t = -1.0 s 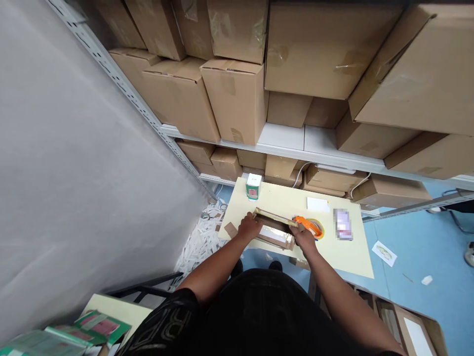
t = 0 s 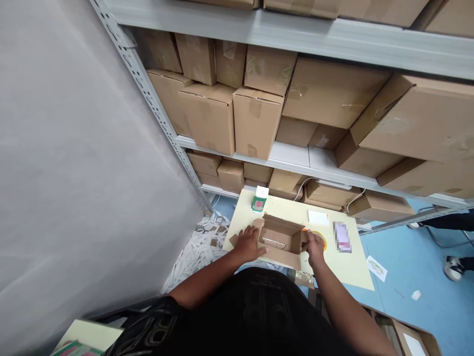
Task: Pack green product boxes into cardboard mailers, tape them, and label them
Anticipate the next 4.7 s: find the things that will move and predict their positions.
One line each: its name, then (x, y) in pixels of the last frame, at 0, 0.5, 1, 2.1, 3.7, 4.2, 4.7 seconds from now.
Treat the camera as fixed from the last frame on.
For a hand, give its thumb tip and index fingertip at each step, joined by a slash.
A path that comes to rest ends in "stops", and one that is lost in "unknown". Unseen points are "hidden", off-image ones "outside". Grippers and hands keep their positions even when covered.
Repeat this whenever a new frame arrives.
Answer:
brown cardboard mailer with white label: (281, 241) (285, 238) (287, 245) outside outside outside outside
left hand: (267, 252)/(261, 230) (272, 247)/(269, 220) (261, 255)/(249, 242) outside unknown
right hand: (308, 229)/(305, 235) (304, 236)/(301, 237) (303, 235)/(302, 237) outside/(194, 355) outside outside (224, 354)/(227, 348)

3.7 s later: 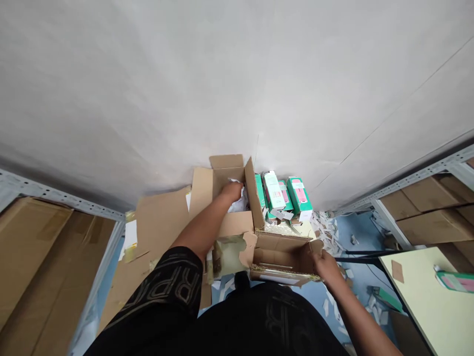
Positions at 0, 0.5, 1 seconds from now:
brown cardboard mailer with white label: (283, 258) (289, 266) (363, 286)
crumpled white packing paper: (237, 193) (310, 265) (356, 276)
left hand: (245, 186)/(245, 181) (303, 265)/(308, 266) (395, 266)/(388, 259)
right hand: (309, 251)/(309, 256) (319, 253)/(318, 257) (410, 299)/(400, 297)

